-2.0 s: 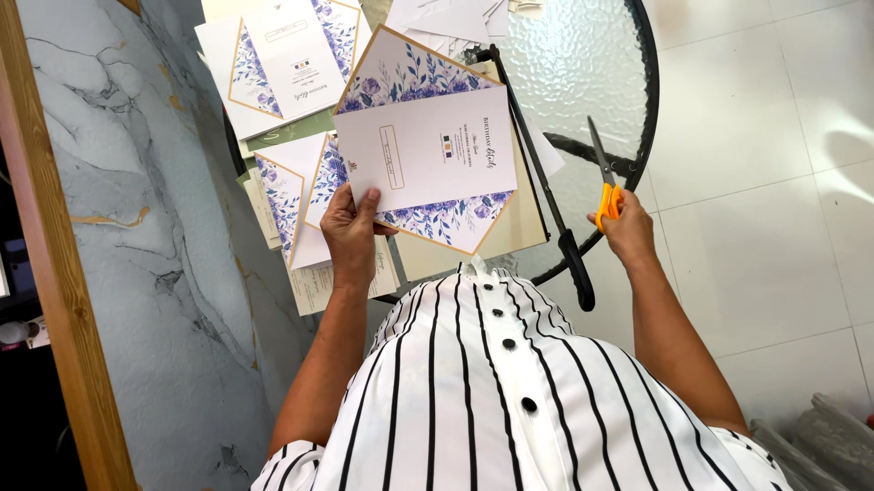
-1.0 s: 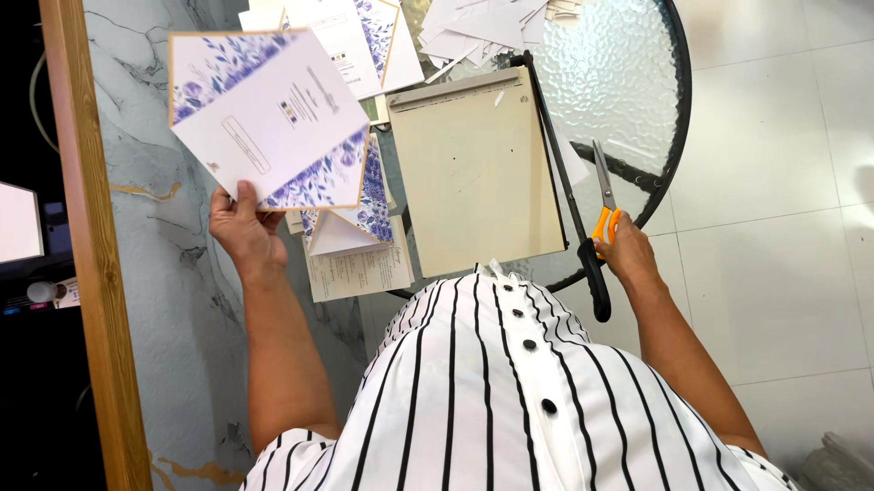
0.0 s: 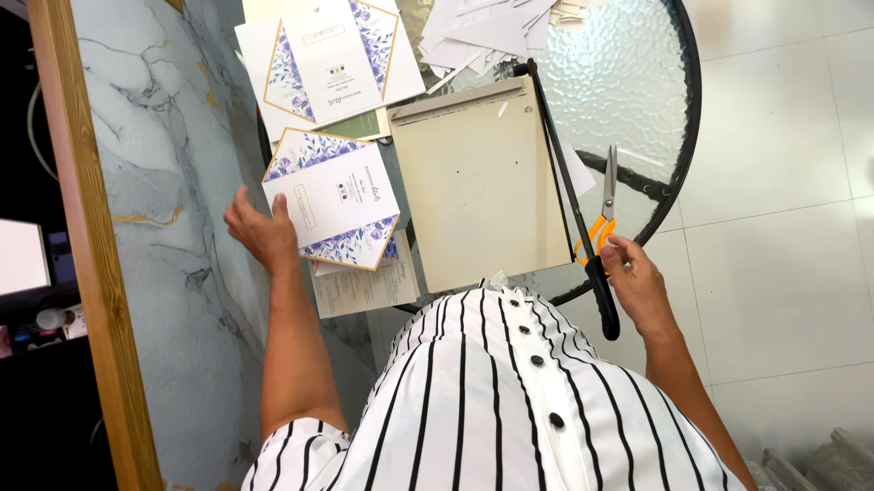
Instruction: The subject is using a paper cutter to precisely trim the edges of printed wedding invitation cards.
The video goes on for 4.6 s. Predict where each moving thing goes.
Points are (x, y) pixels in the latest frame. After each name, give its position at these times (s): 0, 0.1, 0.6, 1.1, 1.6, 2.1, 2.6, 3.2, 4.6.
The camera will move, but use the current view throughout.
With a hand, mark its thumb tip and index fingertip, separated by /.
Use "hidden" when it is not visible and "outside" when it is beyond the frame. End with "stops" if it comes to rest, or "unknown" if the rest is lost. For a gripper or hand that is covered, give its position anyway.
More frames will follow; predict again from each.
floral invitation sheet with white margins: (330, 57) (330, 57) (326, 44) (332, 30) (331, 37) outside (481, 121) (484, 152) (513, 144)
beige guillotine paper cutter: (485, 184) (485, 184) (485, 178) (485, 176) (486, 174) (499, 160) (499, 161) (509, 164) (518, 164)
left hand: (277, 197)/(243, 187) (287, 164)/(259, 141) (410, 82)/(425, 78) (402, 92)/(419, 76) (391, 71)/(392, 69) (418, 19)/(424, 10) (490, 216)/(496, 210) (497, 262)/(492, 239) (516, 227)/(521, 196)
right hand: (603, 243)/(610, 239) (587, 255)/(606, 240) (575, 266)/(595, 250) (574, 264)/(590, 258) (575, 264)/(590, 254) (586, 255)/(596, 247) (582, 252)/(597, 245) (591, 251)/(597, 259) (607, 252)/(588, 270)

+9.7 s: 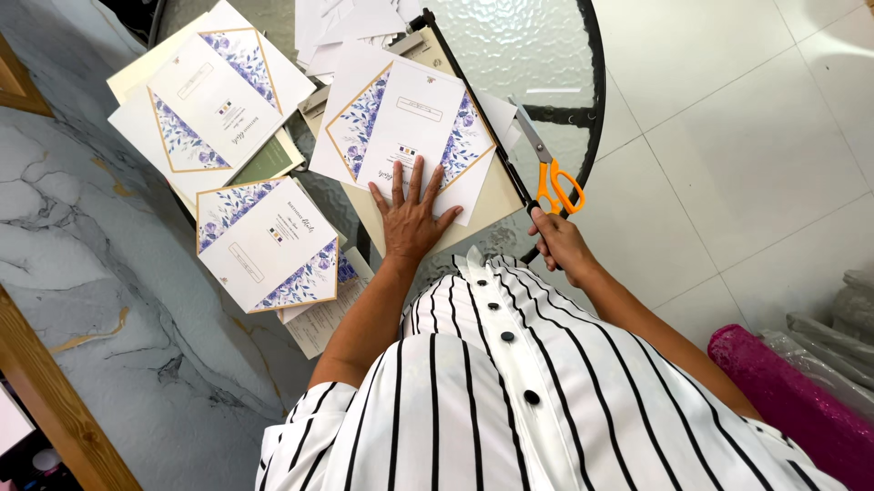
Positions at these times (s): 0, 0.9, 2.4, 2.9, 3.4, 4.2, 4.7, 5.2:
floral invitation sheet with white margins: (411, 130) (418, 180) (425, 166) stops
beige guillotine paper cutter: (432, 142) (427, 140) (432, 139) (430, 137) (423, 146) (414, 153) (417, 151) (426, 143)
left hand: (460, 208)/(442, 167) (438, 205)/(414, 169) (452, 176)/(434, 148) (400, 104)/(415, 80) (351, 129)/(363, 106) (340, 141)/(300, 115) (303, 129)/(301, 120) (361, 109)/(349, 81)
right hand: (536, 209)/(532, 234) (550, 201)/(535, 222) stops

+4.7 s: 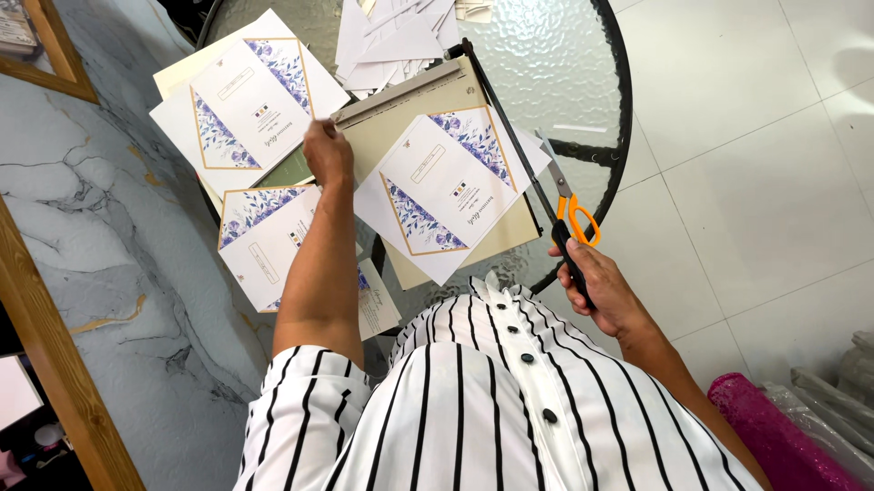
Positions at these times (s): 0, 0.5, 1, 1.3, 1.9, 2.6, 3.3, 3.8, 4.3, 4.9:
floral invitation sheet with white margins: (442, 181) (442, 181) (449, 179) (449, 172) (448, 168) stops
left hand: (333, 135)/(331, 126) (393, 123)/(384, 96) (446, 225)/(430, 186) (447, 215)/(434, 176) (447, 211)/(434, 173) (458, 227)/(437, 184) (455, 232)/(432, 189) stops
right hand: (570, 238)/(552, 252) (573, 239)/(551, 254) (574, 238)/(553, 254) (574, 239)/(553, 254) (574, 239)/(553, 254) (573, 243)/(553, 254) (572, 242)/(552, 254) (568, 242)/(551, 258) (564, 246)/(549, 263) (554, 246)/(545, 261)

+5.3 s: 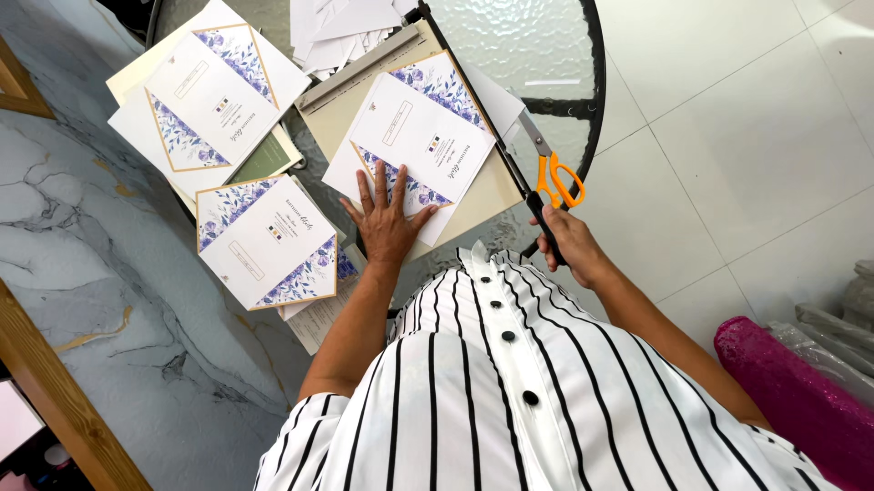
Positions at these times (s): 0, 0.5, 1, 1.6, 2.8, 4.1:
floral invitation sheet with white margins: (415, 139) (414, 139) (427, 151) (401, 159) (412, 134) (413, 135)
left hand: (434, 207)/(406, 167) (414, 191)/(398, 168) (411, 193)/(398, 162) (438, 207)/(418, 171) (452, 195)/(429, 146) (456, 194)/(431, 146)
right hand: (548, 205)/(531, 224) (558, 188)/(536, 211) (559, 188)/(535, 211) (561, 190)/(537, 210) (546, 208)/(531, 222) (546, 203)/(530, 225)

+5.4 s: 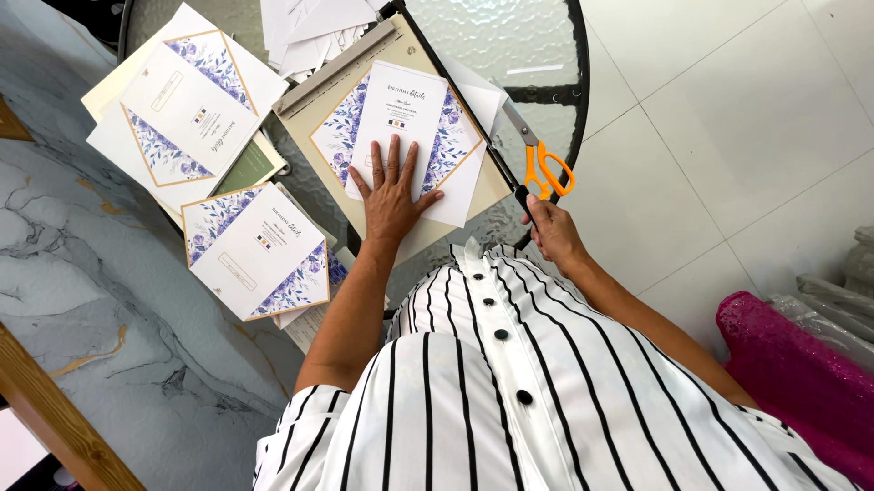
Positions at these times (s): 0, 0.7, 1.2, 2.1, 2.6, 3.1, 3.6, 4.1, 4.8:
floral invitation sheet with white margins: (397, 132) (399, 133) (390, 146) (399, 150) (398, 142) stops
left hand: (444, 193)/(415, 144) (445, 195)/(417, 147) (424, 206)/(405, 160) (425, 195)/(391, 144) (425, 190)/(391, 136) stops

